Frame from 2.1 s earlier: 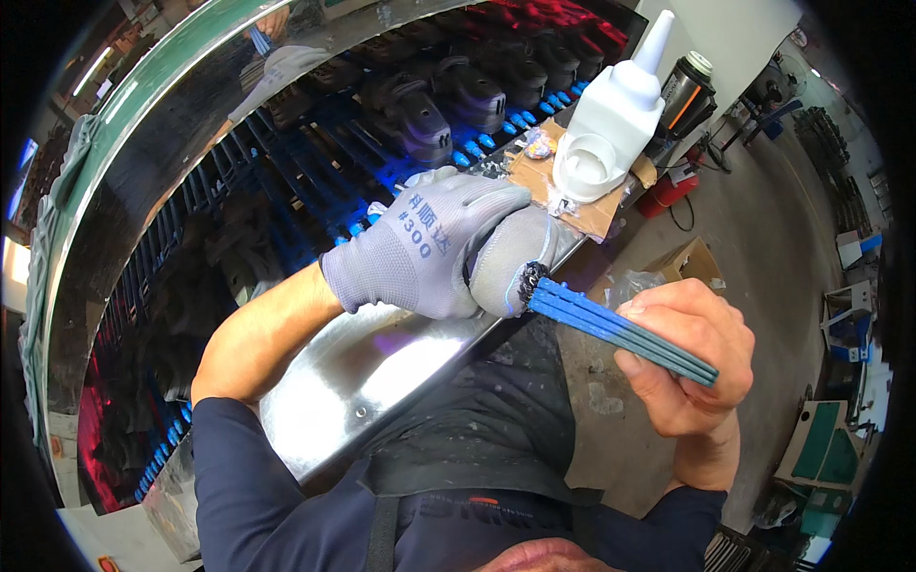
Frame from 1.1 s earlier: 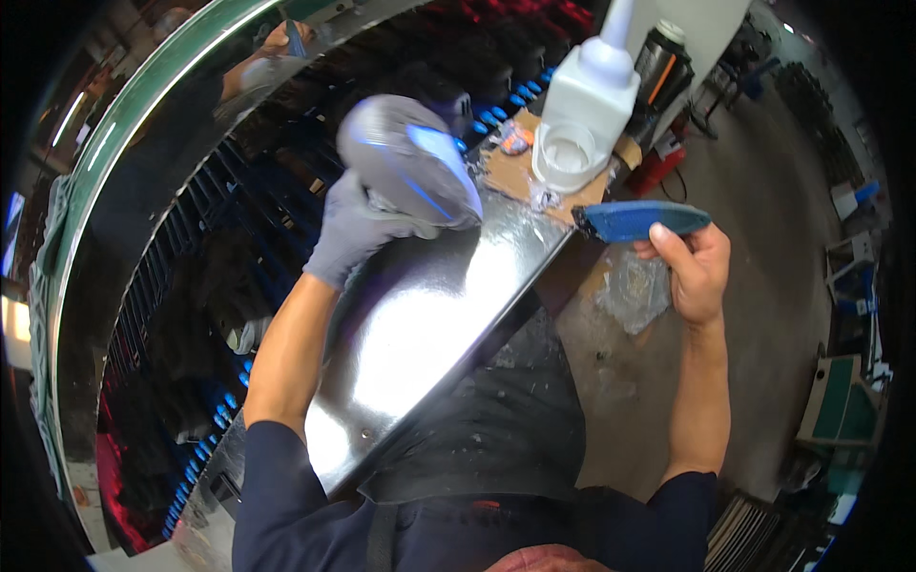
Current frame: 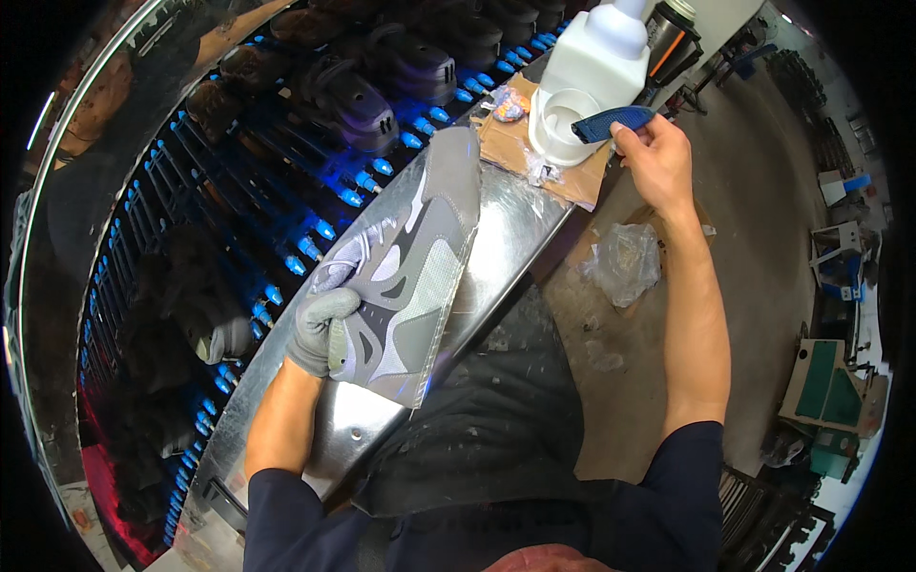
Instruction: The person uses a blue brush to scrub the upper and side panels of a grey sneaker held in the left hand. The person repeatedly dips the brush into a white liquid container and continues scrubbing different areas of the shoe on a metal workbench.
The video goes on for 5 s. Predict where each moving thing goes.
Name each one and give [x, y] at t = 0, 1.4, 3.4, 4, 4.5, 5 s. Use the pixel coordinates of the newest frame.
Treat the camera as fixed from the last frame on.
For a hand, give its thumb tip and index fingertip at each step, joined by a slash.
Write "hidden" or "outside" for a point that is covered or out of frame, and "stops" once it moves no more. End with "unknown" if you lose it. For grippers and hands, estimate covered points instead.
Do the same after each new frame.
blue scrubbing brush: [613, 124] [559, 204] [526, 276] [527, 283] [504, 309] [514, 319]
grey sneaker: [405, 275] [406, 279] [410, 264] [417, 259] [421, 256] [427, 253]
left hand: [351, 306]/[383, 233] [338, 312]/[374, 246] [360, 282]/[397, 219] [368, 275]/[406, 213] [373, 267]/[405, 204] [377, 261]/[413, 201]
right hand: [616, 126]/[618, 128] [576, 211]/[557, 200] [539, 283]/[545, 257] [541, 297]/[538, 271] [532, 324]/[518, 293] [544, 323]/[526, 300]

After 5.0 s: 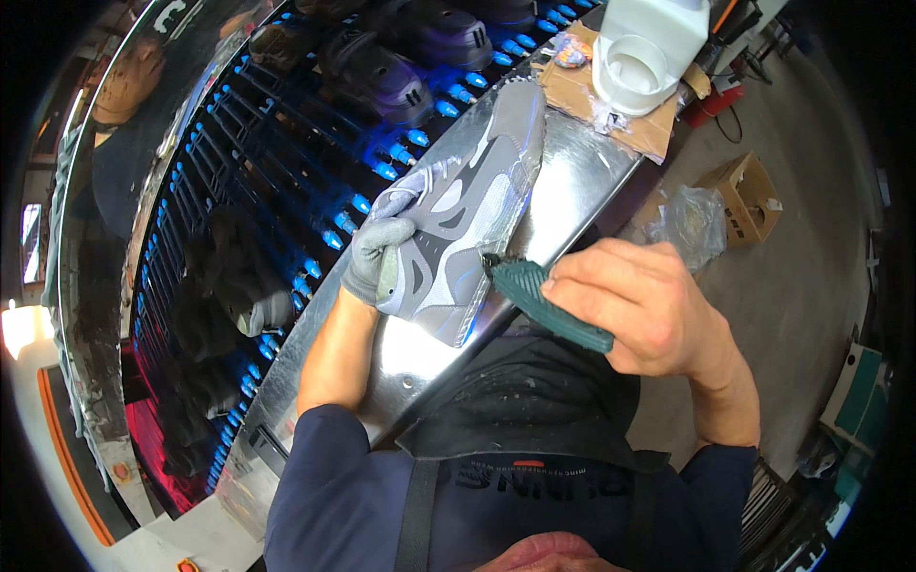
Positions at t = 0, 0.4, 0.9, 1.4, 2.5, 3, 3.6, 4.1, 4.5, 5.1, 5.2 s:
blue scrubbing brush: [547, 302] [576, 217] [609, 273] [616, 272] [672, 243] [700, 276] [715, 259] [710, 219] [742, 213] [574, 258] [598, 175]
grey sneaker: [465, 222] [461, 197] [474, 189] [486, 184] [499, 145] [526, 122] [582, 94] [588, 64] [528, 125] [407, 253] [374, 266]
left hand: [409, 232]/[452, 166] [409, 186]/[447, 135] [420, 177]/[454, 114] [433, 172]/[464, 110] [430, 105]/[452, 62] [467, 68]/[490, 36] [497, 7]/[579, 24] outside/[575, 10] [433, 83]/[482, 67] [327, 241]/[360, 201] [302, 266]/[321, 222]
right hand: [581, 308]/[560, 283] [588, 242]/[589, 212] [622, 278]/[628, 254] [623, 283]/[629, 257] [677, 272]/[678, 237] [710, 287]/[727, 256] [735, 262]/[752, 253] [731, 242]/[733, 234] [733, 257]/[744, 225] [594, 262]/[587, 244] [619, 188]/[604, 182]

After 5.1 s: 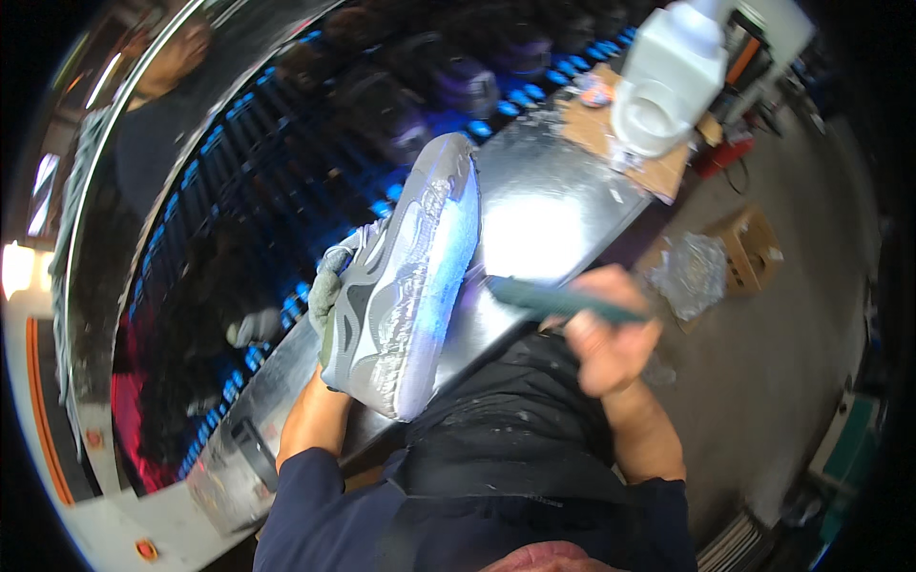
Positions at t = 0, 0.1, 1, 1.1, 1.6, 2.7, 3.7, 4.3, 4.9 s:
blue scrubbing brush: [563, 300] [595, 224] [594, 205] [588, 202] [614, 225] [608, 180] [639, 178] [676, 176] [662, 114]
grey sneaker: [405, 279] [372, 288] hidden hidden hidden hidden hidden hidden hidden
grey sneaker: [458, 83] [458, 83] [458, 83] [458, 83] [458, 83] [446, 98] [474, 243] [481, 160] [465, 262]
left hand: [331, 256]/[368, 223] [304, 276]/[328, 238] [292, 172]/[291, 161] [288, 178]/[287, 167] [378, 184]/[355, 148] [439, 71]/[435, 83] [439, 335]/[405, 223] [513, 216]/[472, 85] [451, 329]/[443, 275]
right hand: [582, 306]/[576, 289] [613, 238]/[599, 231] [609, 210]/[601, 202] [603, 209]/[595, 202] [633, 223]/[621, 221] [611, 184]/[603, 188] [656, 188]/[646, 181] [686, 181]/[680, 178] [664, 117]/[674, 116]

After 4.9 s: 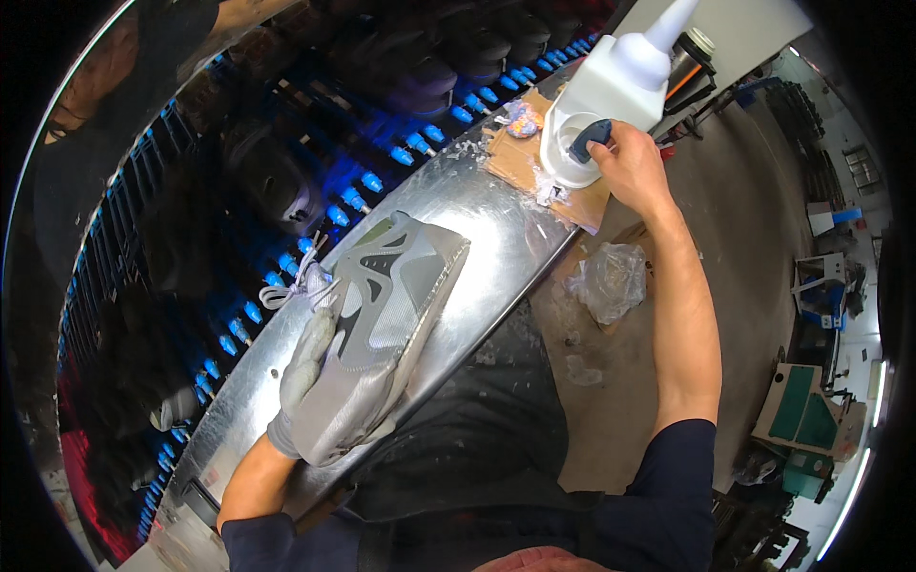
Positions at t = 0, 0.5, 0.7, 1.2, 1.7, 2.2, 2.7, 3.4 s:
blue scrubbing brush: [591, 140] [611, 152] [622, 177] [501, 338] [503, 322] [525, 283] [507, 247] [532, 234]
grey sneaker: [379, 329] [390, 313] [397, 312] [383, 304] [389, 304] [396, 307] [380, 312] [375, 320]
left hand: [374, 394]/[359, 348] [354, 364]/[342, 333] [358, 365]/[342, 338] [350, 362]/[342, 328] [343, 367]/[343, 326] [338, 377]/[339, 324] [334, 375]/[334, 321] [311, 374]/[309, 329]
right hand: [594, 144]/[604, 142] [636, 156]/[628, 157] [636, 182]/[625, 180] [512, 353]/[507, 334] [507, 336]/[513, 316] [527, 295]/[529, 276] [516, 267]/[506, 258] [542, 242]/[534, 239]

